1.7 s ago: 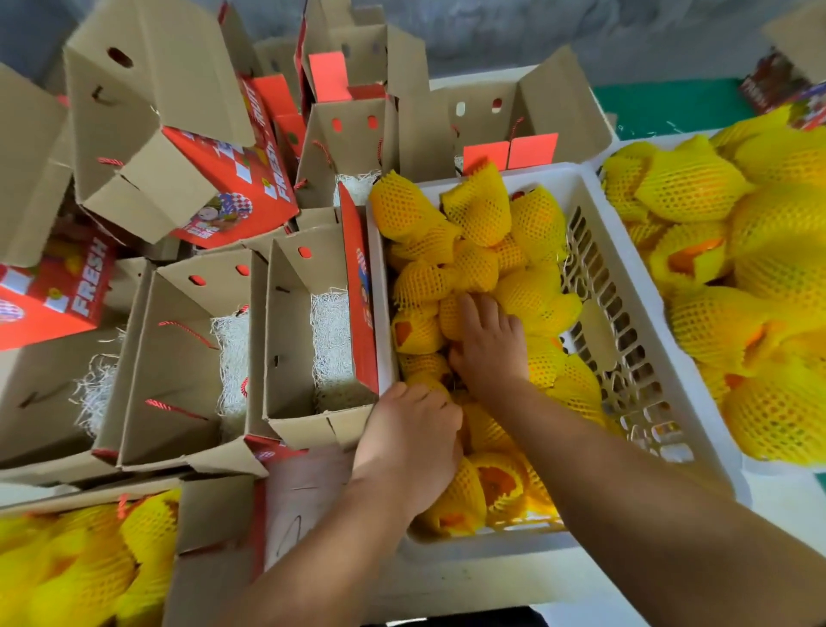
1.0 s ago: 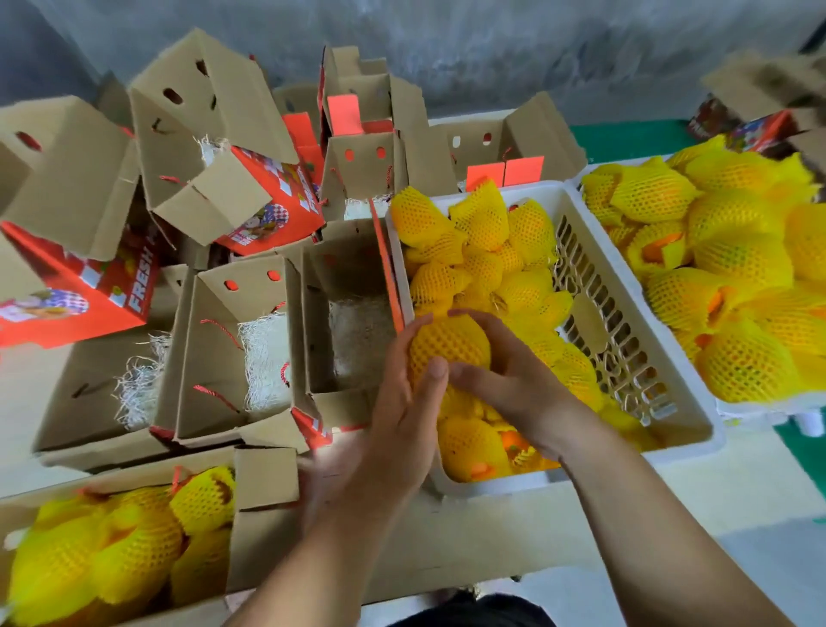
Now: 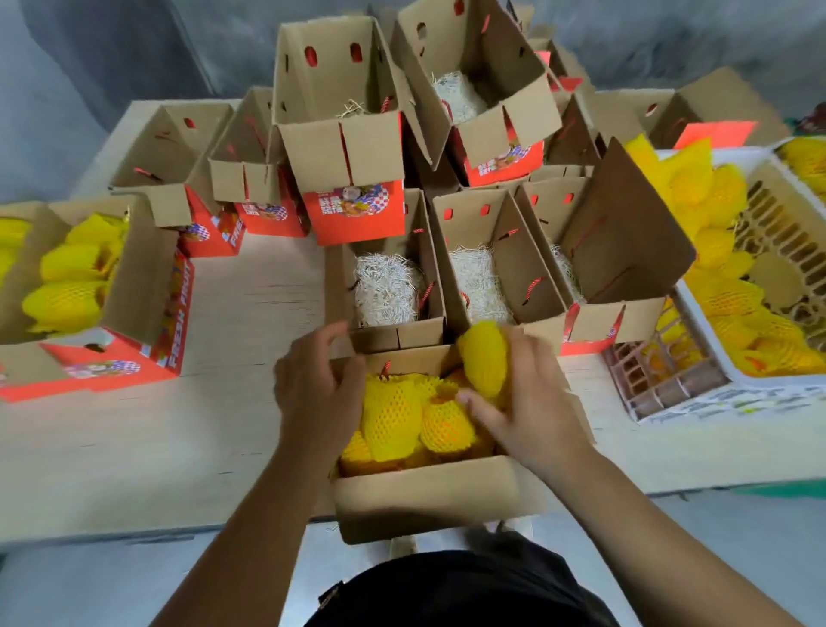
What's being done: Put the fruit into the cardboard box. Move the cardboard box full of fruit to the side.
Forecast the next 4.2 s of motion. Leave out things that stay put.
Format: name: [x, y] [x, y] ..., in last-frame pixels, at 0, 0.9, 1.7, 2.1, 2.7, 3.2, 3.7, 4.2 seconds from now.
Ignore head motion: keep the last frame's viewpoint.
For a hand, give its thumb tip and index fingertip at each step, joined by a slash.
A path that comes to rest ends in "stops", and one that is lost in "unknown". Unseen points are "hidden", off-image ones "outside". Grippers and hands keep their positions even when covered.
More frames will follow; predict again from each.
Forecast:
red cardboard fruit box: [426, 433] [439, 446] [135, 464] [46, 422] [19, 430] outside [1, 187] outside
fruit in yellow foam net: [484, 359] [492, 403] [161, 425] [57, 391] [6, 401] outside outside outside
left hand: [359, 351]/[349, 330] [319, 436]/[324, 427] outside outside outside outside outside outside
right hand: [462, 387]/[500, 327] [497, 412]/[491, 391] [209, 431]/[185, 367] [78, 387]/[95, 342] [46, 402]/[38, 377] outside [1, 120]/[30, 145] outside

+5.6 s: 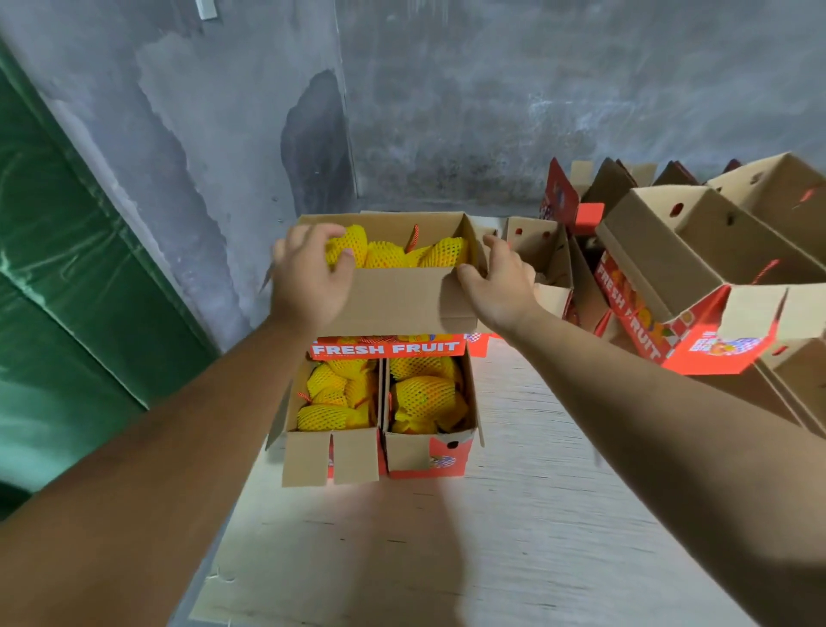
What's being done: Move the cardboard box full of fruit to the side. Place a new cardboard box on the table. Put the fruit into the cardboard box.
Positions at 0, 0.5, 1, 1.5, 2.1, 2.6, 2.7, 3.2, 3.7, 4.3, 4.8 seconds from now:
red cardboard fruit box with shredded paper: [697, 278] [698, 271] [691, 300] [757, 492] [744, 555] [698, 521] stops
fruit in yellow foam net: [443, 253] [476, 255] hidden hidden hidden hidden hidden hidden hidden hidden hidden
left hand: [345, 251]/[341, 236] [610, 300]/[624, 295] [722, 294]/[674, 239] [691, 483]/[693, 443] [742, 562]/[704, 511] outside outside outside outside outside outside
right hand: [465, 263]/[487, 237] [681, 276]/[707, 248] outside outside outside outside outside outside outside outside outside

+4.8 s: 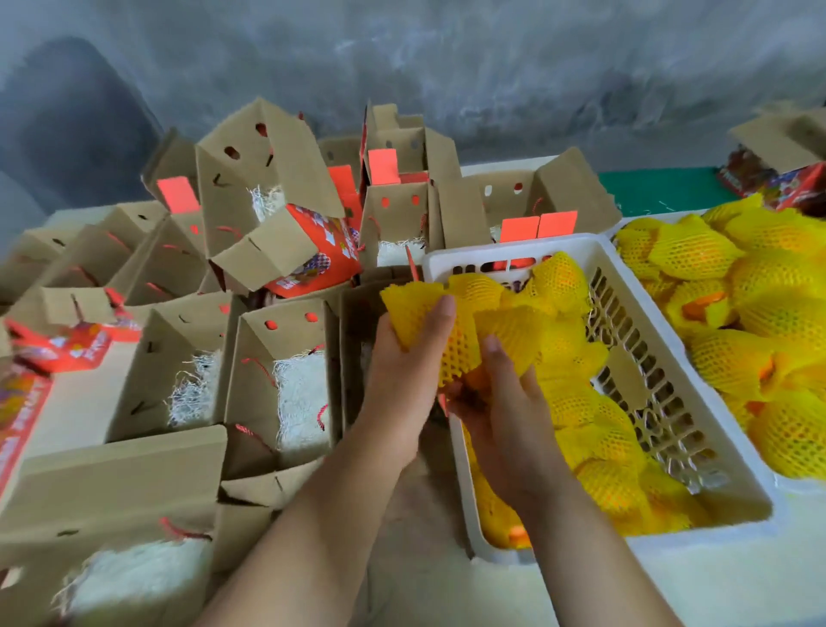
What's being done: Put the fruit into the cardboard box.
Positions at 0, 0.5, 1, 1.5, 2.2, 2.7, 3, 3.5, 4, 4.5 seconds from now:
fruit in yellow foam net: [432, 330] [109, 464] [39, 543] [123, 550] [147, 538] [103, 565] [107, 566] [113, 569] stops
fruit in yellow foam net: [507, 339] [148, 457] [40, 545] [132, 547] [154, 548] [117, 543] [119, 545] [125, 555] [154, 579] [171, 564]
left hand: [450, 298]/[432, 293] [64, 471]/[129, 457] outside/[19, 536] [105, 569]/[107, 595] [99, 549]/[112, 568] [86, 549]/[100, 519] [74, 579]/[88, 548] [84, 595]/[82, 591] [105, 567]/[140, 545] [316, 481]/[342, 478]
right hand: [479, 347]/[464, 353] [64, 511]/[163, 443] outside/[29, 559] [94, 600]/[116, 565] [106, 574]/[152, 543] [35, 593]/[106, 551] [49, 601]/[99, 549] [55, 605]/[115, 559] [126, 566]/[165, 529] [334, 484]/[314, 457]

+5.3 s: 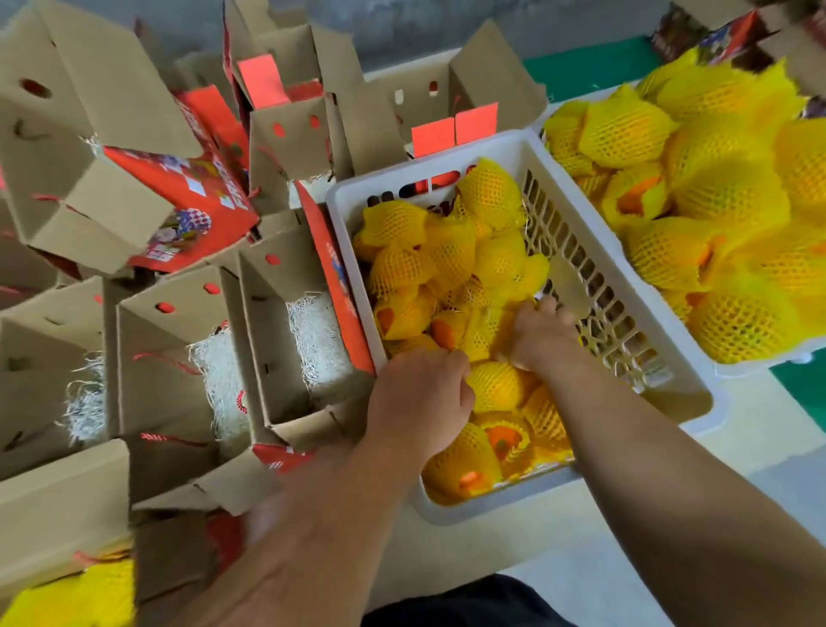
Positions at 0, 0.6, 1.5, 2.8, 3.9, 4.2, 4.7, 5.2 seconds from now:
fruit in yellow foam net: [516, 334] [484, 344] outside [166, 556] stops
fruit in yellow foam net: [493, 385] [493, 385] [493, 385] [493, 385] [493, 385] [478, 336] [475, 353] [470, 338]
fruit in yellow foam net: hidden hidden hidden hidden hidden hidden [508, 389] [518, 303]
left hand: [467, 372]/[462, 372] [479, 383]/[452, 327] outside [178, 512]/[168, 533] [457, 374]/[444, 369] [502, 381]/[447, 318] [489, 385]/[447, 325] [491, 374]/[441, 322]
right hand: [495, 358]/[525, 308] [466, 339]/[477, 320] outside [184, 506]/[149, 486] [526, 375]/[551, 324] [487, 343]/[479, 305] [504, 413]/[485, 364] [517, 281]/[514, 295]

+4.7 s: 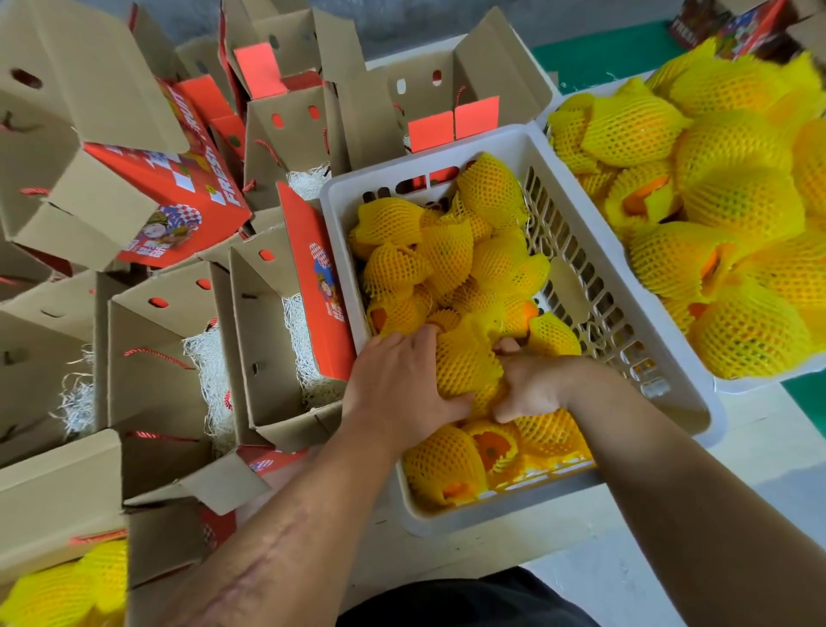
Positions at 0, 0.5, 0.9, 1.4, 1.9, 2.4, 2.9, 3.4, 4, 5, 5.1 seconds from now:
fruit in yellow foam net: [465, 359] [458, 346] [441, 347] [161, 493] outside outside outside outside outside stops
fruit in yellow foam net: [501, 394] [512, 309] [500, 328] [258, 441] outside outside outside outside outside hidden hidden
left hand: [478, 393]/[437, 329] [480, 382]/[430, 326] [482, 376]/[427, 303] [166, 486]/[176, 408] outside outside outside/[62, 612] outside outside/[87, 583] [6, 608]/[15, 612] outside
right hand: [495, 419]/[479, 367] [510, 287]/[509, 298] [492, 327]/[488, 297] [243, 474]/[311, 367] outside outside/[7, 568] outside outside/[116, 615] outside/[131, 612] [49, 598]/[51, 589] [31, 596]/[18, 590]

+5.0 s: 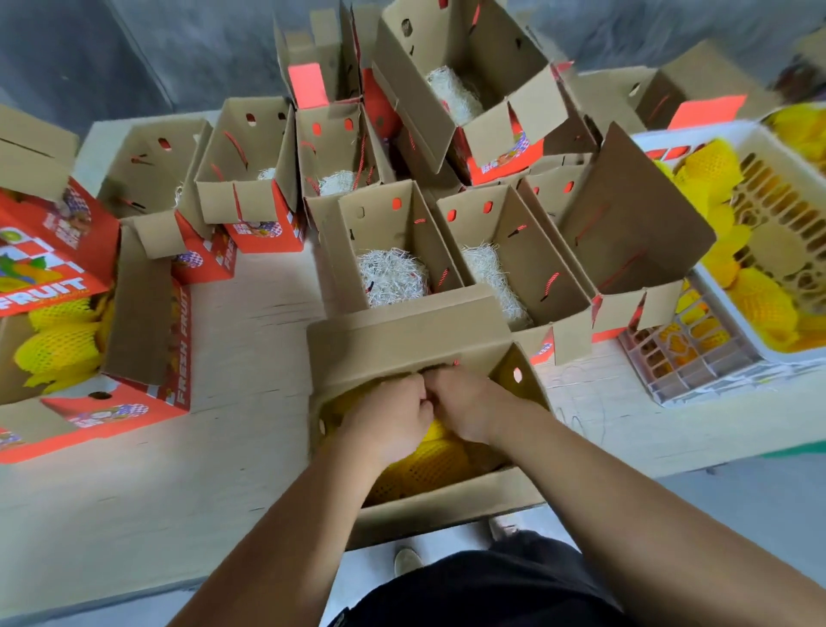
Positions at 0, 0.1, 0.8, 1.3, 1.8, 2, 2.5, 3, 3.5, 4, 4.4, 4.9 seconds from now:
fruit in yellow foam net: hidden hidden [780, 298] [747, 279] [763, 270] [776, 265] [793, 257] [526, 350] [474, 417] [476, 416] hidden hidden
left hand: [427, 399]/[426, 407] [475, 374]/[476, 382] [767, 288]/[766, 293] [755, 296]/[734, 276] [771, 299]/[733, 264] [792, 285]/[754, 247] [811, 276]/[763, 242] [525, 380]/[529, 345] [424, 461]/[424, 473] [430, 459]/[427, 466] [460, 417]/[465, 405] [781, 294]/[792, 281]
right hand: [442, 404]/[429, 402] [484, 377]/[464, 375] [786, 303]/[775, 264] [759, 286]/[764, 266] [757, 278]/[747, 261] [771, 262]/[759, 248] [816, 263]/[775, 226] [533, 375]/[527, 316] [480, 435]/[468, 427] [487, 458]/[487, 457] [468, 434]/[455, 434] [759, 303]/[752, 298]

